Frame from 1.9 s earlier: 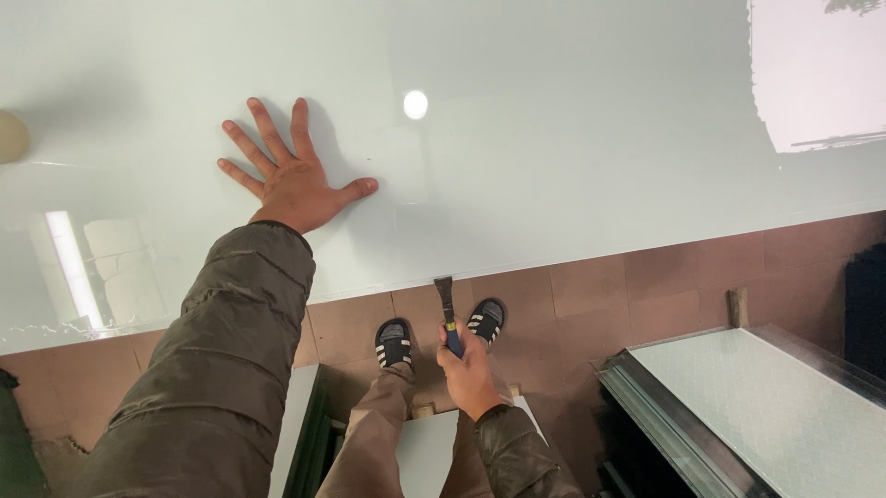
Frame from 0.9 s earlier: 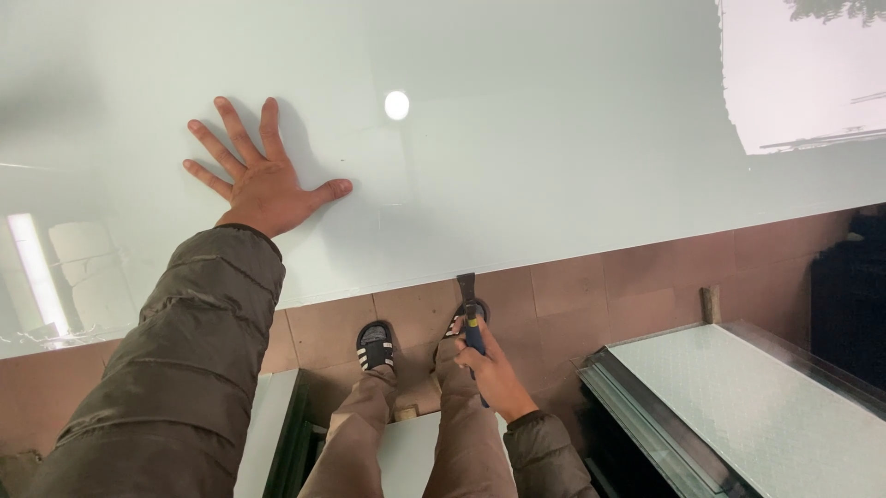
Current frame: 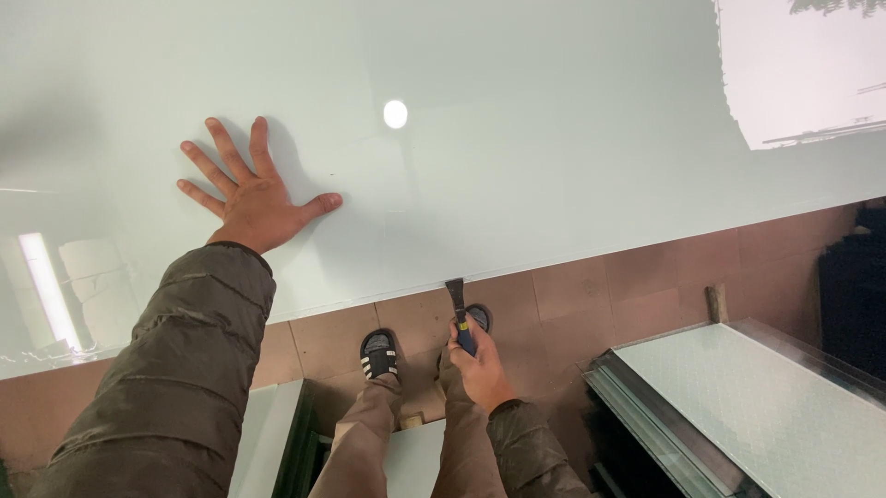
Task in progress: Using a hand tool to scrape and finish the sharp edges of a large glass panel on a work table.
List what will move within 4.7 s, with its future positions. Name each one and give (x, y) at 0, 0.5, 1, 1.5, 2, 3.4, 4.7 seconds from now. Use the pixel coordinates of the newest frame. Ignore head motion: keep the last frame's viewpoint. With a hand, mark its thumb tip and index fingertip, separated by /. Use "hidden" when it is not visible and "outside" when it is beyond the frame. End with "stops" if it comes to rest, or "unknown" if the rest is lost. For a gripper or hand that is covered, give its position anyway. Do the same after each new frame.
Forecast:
glass pliers with blue and yellow handles: (462, 324) (461, 322) (470, 324) (503, 316) (501, 316) (549, 310) (554, 306)
right hand: (453, 344)/(452, 343) (453, 344)/(452, 343) (464, 358)/(456, 342) (493, 343)/(489, 338) (489, 335)/(489, 334) (536, 342)/(527, 321) (545, 330)/(543, 322)

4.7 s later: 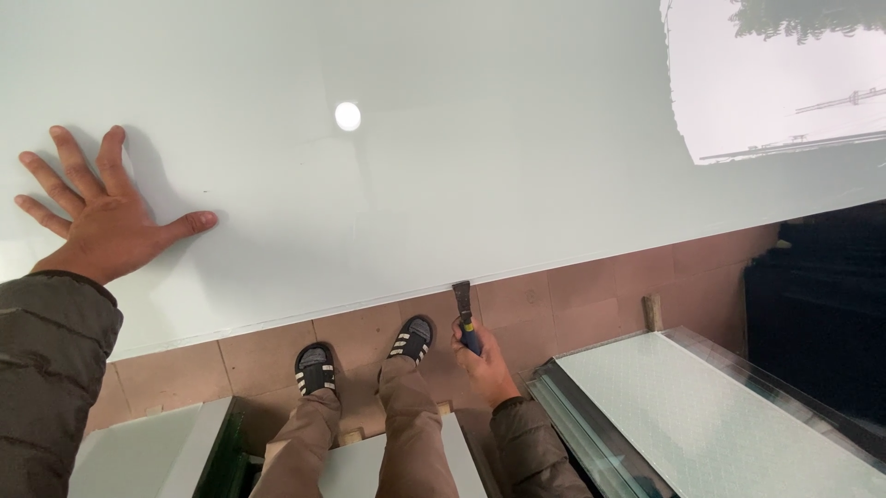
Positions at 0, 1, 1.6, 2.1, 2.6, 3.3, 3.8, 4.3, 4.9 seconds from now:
glass pliers with blue and yellow handles: (468, 325) (513, 319) (508, 316) (488, 319) (487, 304) (486, 329) (553, 385) (541, 328) (528, 318)
left hand: (219, 220)/(111, 132) (213, 218)/(110, 133) (209, 220)/(109, 134) (211, 220)/(104, 132) (217, 216)/(108, 129) (220, 216)/(114, 126) (191, 180)/(122, 134) (457, 185)/(382, 113) (462, 184)/(387, 108)
right hand: (457, 350)/(456, 342) (503, 346)/(499, 338) (496, 342)/(492, 332) (478, 341)/(475, 330) (479, 312)/(477, 303) (481, 341)/(481, 342) (553, 405)/(553, 392) (539, 357)/(541, 351) (530, 349)/(521, 338)

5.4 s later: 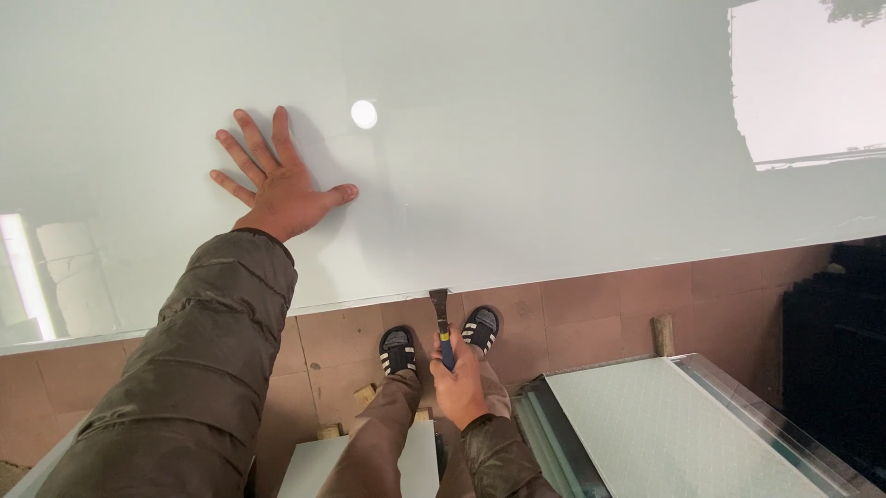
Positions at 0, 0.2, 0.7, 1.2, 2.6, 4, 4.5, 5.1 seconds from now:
glass pliers with blue and yellow handles: (444, 333) (444, 333) (471, 329) (470, 329) (494, 327) (540, 321) (539, 323) (529, 323)
right hand: (437, 358)/(432, 347) (435, 365)/(430, 347) (461, 358)/(458, 352) (460, 356)/(458, 350) (486, 360)/(479, 344) (528, 350)/(525, 341) (526, 353)/(518, 339) (520, 359)/(515, 346)

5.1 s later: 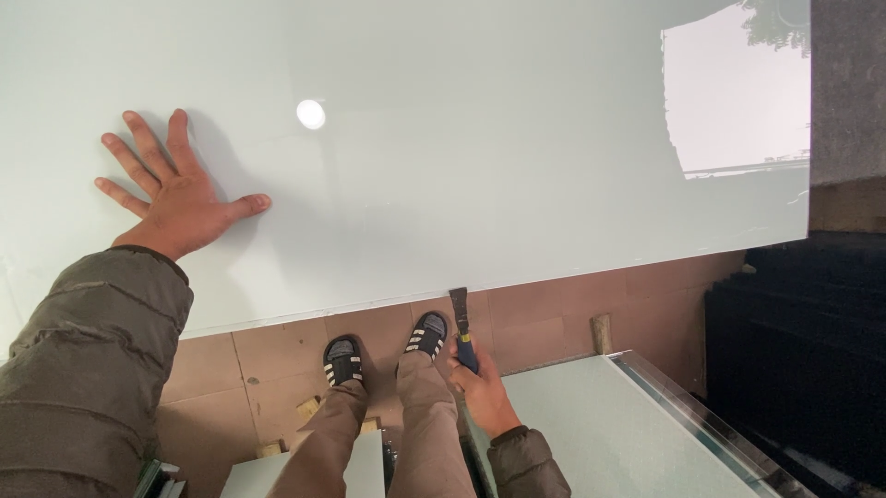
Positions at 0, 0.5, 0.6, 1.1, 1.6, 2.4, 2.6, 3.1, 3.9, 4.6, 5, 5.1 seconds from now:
glass pliers with blue and yellow handles: (464, 335) (462, 333) (462, 333) (460, 333) (497, 328) (493, 328) (497, 332) (519, 330) (518, 327) (495, 332) stops
right hand: (454, 371)/(450, 358) (454, 362)/(450, 355) (453, 362)/(450, 355) (453, 365)/(446, 353) (485, 356)/(479, 345) (483, 356)/(479, 346) (487, 362)/(479, 346) (505, 362)/(501, 351) (506, 355)/(503, 348) (484, 360)/(481, 349) (482, 358)/(477, 344) (484, 358)/(478, 343)

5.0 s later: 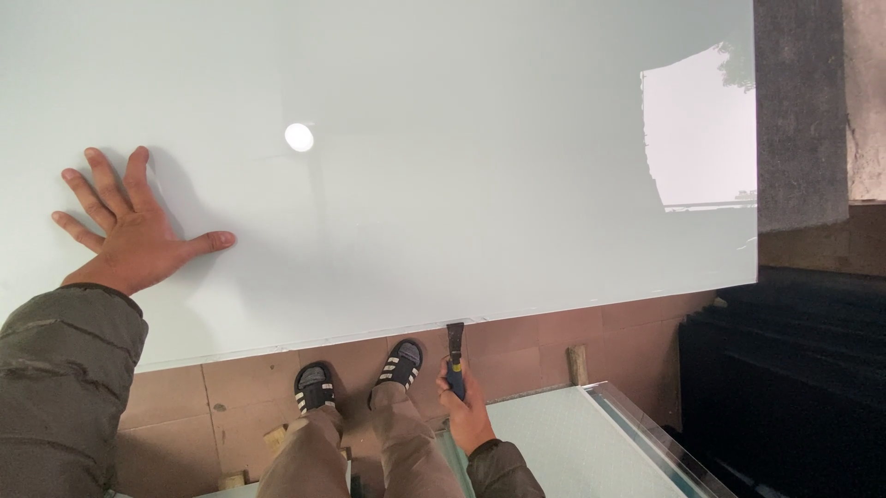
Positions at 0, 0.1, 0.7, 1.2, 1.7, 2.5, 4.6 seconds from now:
glass pliers with blue and yellow handles: (455, 365) (457, 366) (478, 372) (482, 364) (478, 363) (499, 363) (678, 389)
left hand: (235, 241)/(133, 151) (235, 241)/(134, 151) (234, 244)/(133, 154) (233, 243)/(132, 153) (232, 244)/(129, 155) (231, 244)/(131, 154) (427, 170)/(409, 110)
right hand: (443, 392)/(439, 377) (445, 392)/(439, 376) (468, 405)/(456, 374) (467, 396)/(461, 376) (466, 393)/(462, 379) (484, 393)/(483, 380) (661, 403)/(659, 407)

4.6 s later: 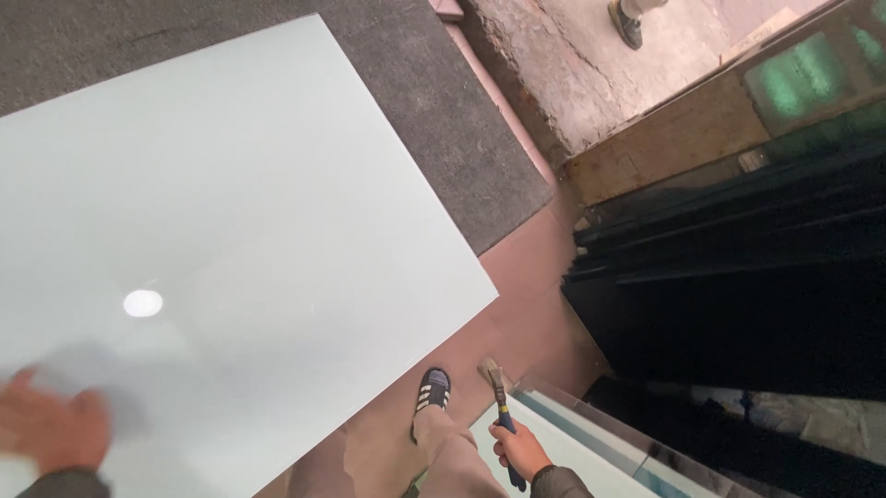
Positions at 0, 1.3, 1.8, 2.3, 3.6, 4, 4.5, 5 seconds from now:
glass pliers with blue and yellow handles: (503, 409) (501, 336) (500, 337) (499, 337) (479, 356) (477, 358) (477, 356) (454, 382)
left hand: (137, 377)/(78, 340) (334, 310)/(236, 278) stops
right hand: (492, 432)/(494, 435) (504, 357)/(503, 355) (502, 356)/(502, 355) (503, 358)/(500, 355) (481, 375)/(479, 375) (481, 375)/(478, 374) (482, 375)/(476, 371) (464, 408)/(442, 394)

